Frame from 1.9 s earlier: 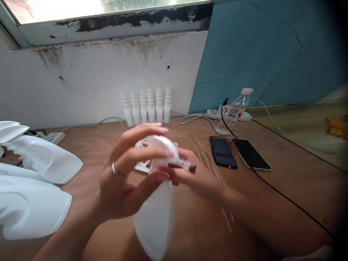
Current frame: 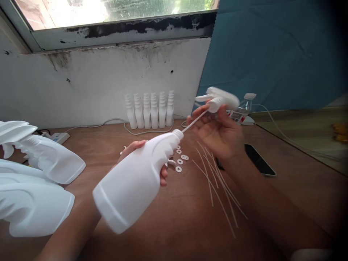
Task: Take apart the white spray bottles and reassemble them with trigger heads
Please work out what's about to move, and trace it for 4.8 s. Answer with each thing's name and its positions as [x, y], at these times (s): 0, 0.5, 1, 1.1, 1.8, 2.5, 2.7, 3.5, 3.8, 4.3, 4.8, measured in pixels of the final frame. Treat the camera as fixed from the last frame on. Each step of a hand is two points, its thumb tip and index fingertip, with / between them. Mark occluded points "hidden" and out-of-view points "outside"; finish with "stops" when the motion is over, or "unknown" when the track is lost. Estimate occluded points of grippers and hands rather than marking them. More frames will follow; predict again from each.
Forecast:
white spray bottle body: [137, 181] [116, 114] [121, 108] [121, 109] [115, 115] [123, 112] stops
white trigger spray head: [220, 99] [289, 64] [289, 64] [293, 62] [270, 71] [251, 79] [240, 85] [154, 184] [158, 200] [157, 203] [158, 204]
metal pick with clear handle: [231, 113] [271, 92] [275, 93] [279, 92] [262, 95] [243, 101] [238, 104] [202, 152] [208, 162] [198, 205] [192, 212]
thin translucent dip tube: [195, 121] [220, 135] [241, 144] [243, 143] [242, 145] [234, 150] [232, 151] [218, 199] stops
small white ring washer: hidden hidden hidden hidden hidden hidden hidden [150, 177] [158, 192] [159, 195] [159, 197]
left hand: [143, 137]/[170, 153] [124, 115]/[116, 108] [125, 109]/[119, 102] [127, 109]/[121, 103] [115, 114]/[110, 112] [126, 109]/[121, 105] unknown
right hand: [216, 104]/[208, 105] [280, 80]/[268, 71] [289, 78]/[267, 74] [290, 78]/[272, 75] [274, 82]/[249, 86] [255, 90]/[238, 91] [244, 92]/[232, 96] [190, 149]/[185, 152] [196, 155]/[189, 151] [185, 202]/[181, 206] [178, 206]/[174, 210]

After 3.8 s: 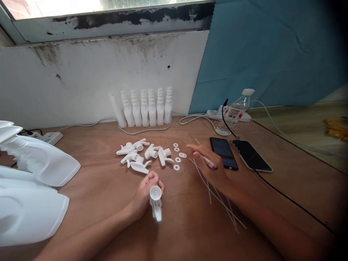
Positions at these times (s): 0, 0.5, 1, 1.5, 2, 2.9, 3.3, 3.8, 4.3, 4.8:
white trigger spray head: [156, 200] [155, 203] [156, 204] [155, 204] [155, 207] [153, 208] [153, 207] [149, 207] [152, 207] [152, 202]
metal pick with clear handle: [207, 160] [197, 205] [191, 213] [191, 224] [192, 226] [194, 221] [192, 197] [193, 198] [194, 200] [186, 193]
small white ring washer: [156, 192] [157, 195] [157, 198] [158, 197] [158, 200] [157, 201] [157, 201] [154, 200] [156, 200] [158, 207]
left hand: [159, 176]/[156, 183] [158, 178]/[155, 186] [156, 180]/[153, 191] [160, 179]/[154, 192] [161, 181]/[153, 193] [164, 182]/[154, 194] [165, 183]/[155, 194] [163, 182]/[156, 194] [163, 182]/[158, 197] unknown
right hand: [194, 154]/[187, 149] [183, 203]/[179, 207] [176, 207]/[172, 211] [175, 213]/[178, 218] [172, 217]/[183, 222] [181, 214]/[177, 221] [180, 199]/[176, 204] [183, 197]/[178, 201] [179, 198]/[175, 202] [178, 194]/[175, 199]

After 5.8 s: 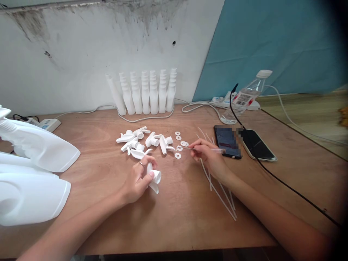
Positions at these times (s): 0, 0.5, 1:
white trigger spray head: [153, 178] [124, 152] [124, 168]
metal pick with clear handle: [207, 150] [245, 139] [279, 130]
small white ring washer: [165, 147] [167, 132] [167, 132]
left hand: [155, 170]/[155, 168] [127, 145]/[126, 143] [129, 152]/[129, 152]

